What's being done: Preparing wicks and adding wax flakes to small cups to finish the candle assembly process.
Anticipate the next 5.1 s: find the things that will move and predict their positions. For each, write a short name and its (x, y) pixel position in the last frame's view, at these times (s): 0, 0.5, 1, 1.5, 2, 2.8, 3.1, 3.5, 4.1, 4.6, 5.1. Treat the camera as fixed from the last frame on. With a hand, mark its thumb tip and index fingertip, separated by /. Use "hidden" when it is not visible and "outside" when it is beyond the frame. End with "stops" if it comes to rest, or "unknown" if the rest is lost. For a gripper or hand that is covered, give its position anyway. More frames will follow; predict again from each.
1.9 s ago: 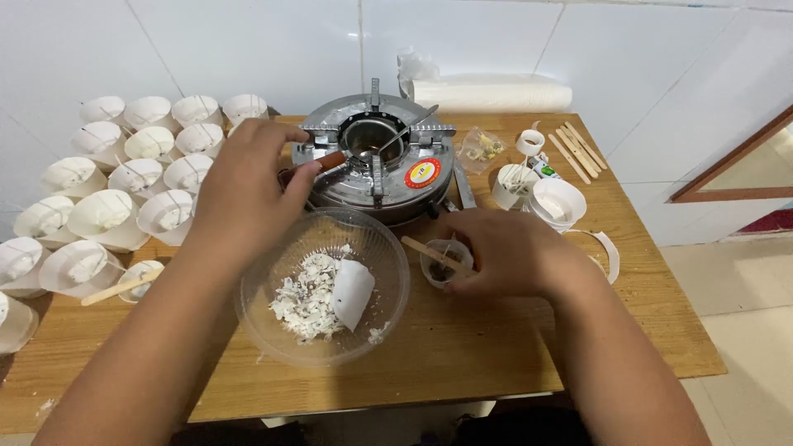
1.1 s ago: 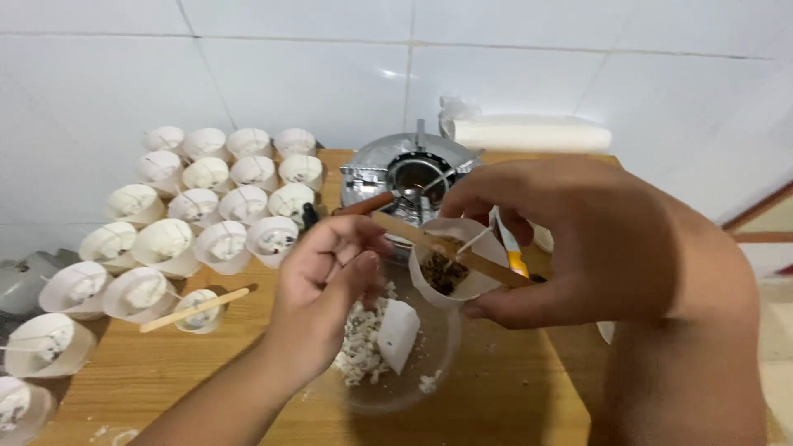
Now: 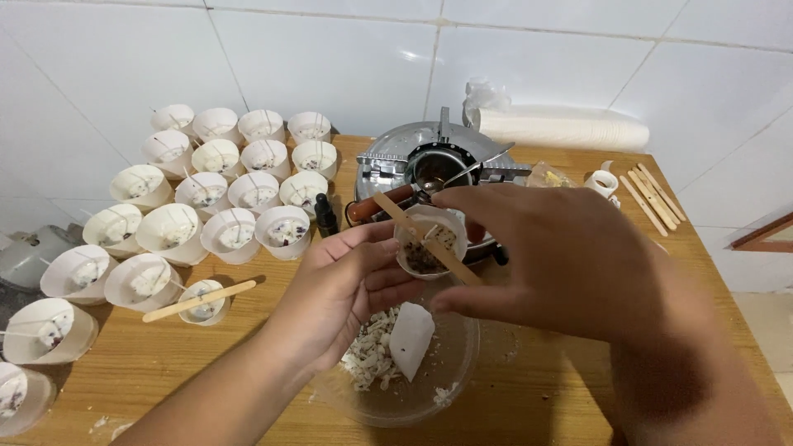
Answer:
small clear plastic candle cup with wick and wooden stick: (431, 243) (437, 266) (446, 297) (441, 315) (436, 297) (437, 288) (439, 289) (444, 298) (448, 314) (450, 330) (447, 327)
left hand: (397, 243)/(417, 228) (402, 254)/(423, 255) (416, 276)/(430, 274) (422, 291)/(446, 286) (417, 283)/(437, 268) (416, 281)/(428, 252) (418, 281)/(431, 252) (418, 285)/(428, 269) (424, 292)/(433, 287) (428, 294)/(445, 296) (429, 300)/(450, 298)
right hand: (429, 307)/(436, 200) (499, 245)/(489, 219) (501, 275)/(506, 267) (496, 296)/(526, 289) (491, 301)/(471, 247) (467, 278)/(463, 281) (467, 282)/(463, 282) (451, 279)/(459, 281) (444, 281)/(455, 276) (447, 287)/(478, 295) (470, 300)/(477, 302)

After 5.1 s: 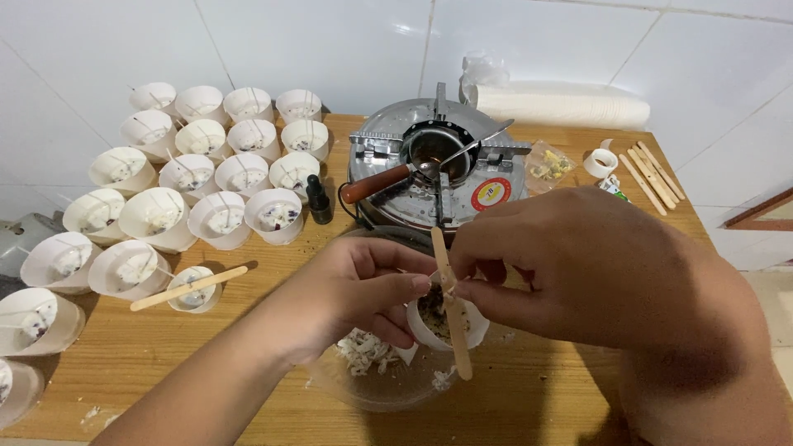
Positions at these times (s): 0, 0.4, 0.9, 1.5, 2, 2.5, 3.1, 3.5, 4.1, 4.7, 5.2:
small clear plastic candle cup with wick and wooden stick: (446, 312) (445, 303) (446, 294) (454, 303) (450, 264) (435, 240) (428, 237) (433, 237) (445, 247) (533, 262) (555, 325)
left hand: (428, 285)/(449, 283) (425, 284)/(437, 259) (422, 282)/(429, 252) (425, 282)/(437, 269) (417, 259)/(426, 244) (405, 238)/(409, 225) (402, 233)/(405, 220) (402, 234)/(405, 219) (412, 245)/(412, 228) (419, 264)/(426, 239) (398, 240)/(407, 226)
right hand: (471, 285)/(478, 287) (477, 276)/(491, 281) (465, 270)/(480, 271) (453, 265)/(470, 275) (502, 283)/(494, 218) (434, 256)/(444, 183) (440, 245)/(464, 247) (430, 271)/(457, 205) (413, 292)/(419, 177) (512, 297)/(511, 190) (540, 353)/(538, 279)

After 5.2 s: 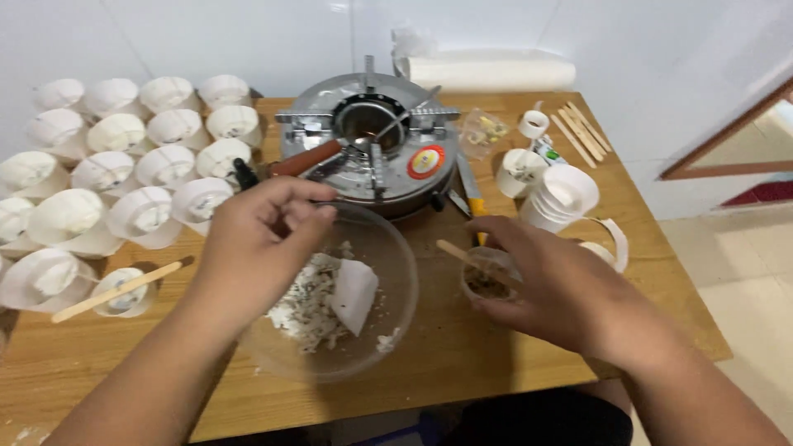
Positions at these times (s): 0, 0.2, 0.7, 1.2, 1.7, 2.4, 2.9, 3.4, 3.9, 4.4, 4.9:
small clear plastic candle cup with wick and wooden stick: (491, 278) (482, 278) (458, 274) (451, 269) stops
left hand: (327, 212)/(337, 198) (327, 209)/(333, 198) (327, 213)/(332, 199) (326, 214)/(330, 200) (297, 196)/(303, 183) (301, 201)/(302, 196) (301, 193)/(297, 180) (286, 187)/(283, 161) (278, 180)/(280, 161) (282, 184)/(283, 165) (290, 186)/(282, 148)
right hand: (476, 304)/(471, 235) (471, 306)/(462, 231) (450, 304)/(440, 237) (466, 309)/(450, 230) (411, 141)/(403, 107) (405, 192)/(412, 185) (413, 165)/(428, 152) (439, 143)/(447, 126) (471, 129)/(483, 117) (408, 177)/(413, 161) (593, 95)/(603, 93)

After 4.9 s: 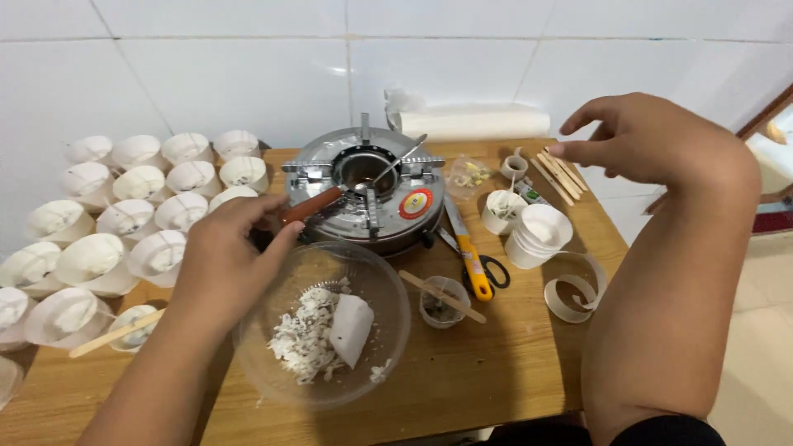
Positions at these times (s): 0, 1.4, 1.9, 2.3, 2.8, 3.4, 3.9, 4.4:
small clear bag of dried yellow flowers: (466, 175) (466, 175) (466, 175) (467, 181) (474, 137) (287, 220) stops
left hand: (296, 229)/(288, 195) (352, 289)/(356, 270) (345, 283)/(347, 272) (342, 279)/(346, 272) (346, 289)/(353, 259) (311, 244)/(318, 225) (318, 247)/(312, 211) (315, 251)/(311, 205)
right hand: (555, 148)/(566, 145) (502, 151)/(515, 145) (468, 177)/(442, 159) (468, 175)/(454, 171) (497, 112)/(485, 126) (357, 205)/(347, 214) (349, 212)/(337, 207) (338, 215)/(330, 202)

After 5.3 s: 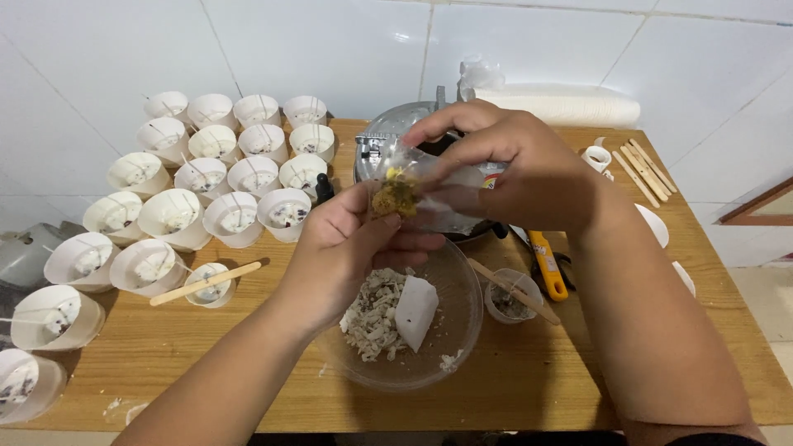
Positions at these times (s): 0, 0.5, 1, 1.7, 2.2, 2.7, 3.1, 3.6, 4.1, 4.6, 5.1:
small clear bag of dried yellow flowers: (415, 190) (415, 187) (418, 189) (415, 199) (403, 209) (397, 209) (390, 212) (383, 213) (380, 213) (383, 213) (395, 201)
left hand: (398, 217)/(418, 188) (392, 212)/(416, 189) (398, 209)/(422, 211) (393, 216)/(411, 218) (403, 220)/(402, 226) (398, 219)/(399, 229) (386, 223)/(393, 233) (374, 230)/(373, 242) (368, 233)/(367, 245) (375, 234)/(378, 246) (386, 217)/(390, 230)
right hand: (431, 197)/(418, 187) (423, 206)/(408, 170) (424, 206)/(434, 195) (432, 204)/(422, 201) (415, 223)/(408, 209) (405, 219)/(401, 207) (395, 219)/(390, 205) (411, 226)/(405, 222) (397, 233)/(401, 219) (400, 228)/(378, 203) (435, 194)/(437, 197)

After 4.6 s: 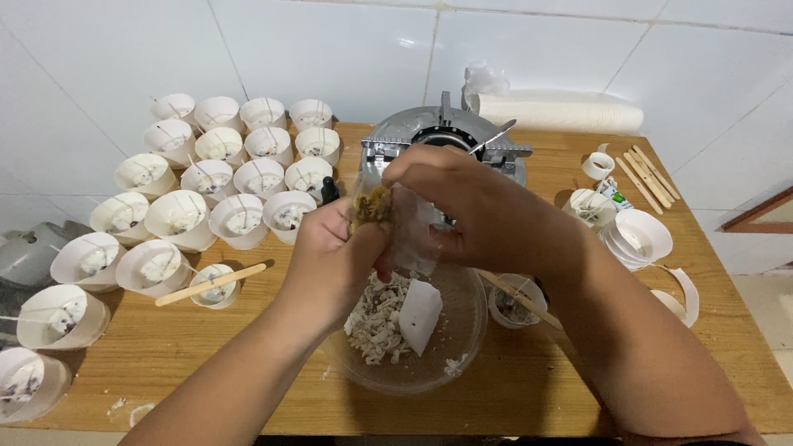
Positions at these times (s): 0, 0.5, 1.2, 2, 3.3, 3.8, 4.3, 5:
small clear plastic candle cup with wick and wooden stick: (517, 302) (517, 302) (517, 302) (517, 302) (517, 302) (517, 302) (517, 298) (536, 240)
small clear bag of dried yellow flowers: (389, 216) (401, 204) (420, 206) (493, 155) (574, 175) stops
left hand: (380, 236)/(384, 248) (392, 219)/(395, 232) (409, 225)/(418, 230) (414, 227)/(424, 203) (416, 229)/(422, 217) (419, 233)/(426, 220) (421, 233)/(427, 222) (421, 235)/(438, 221)
right hand: (406, 230)/(384, 205) (441, 197)/(443, 200) (506, 175)/(502, 178) (581, 156)/(580, 165) (594, 157)/(588, 166) (558, 294)/(554, 299) (545, 296)/(552, 307) (561, 229)/(565, 234)

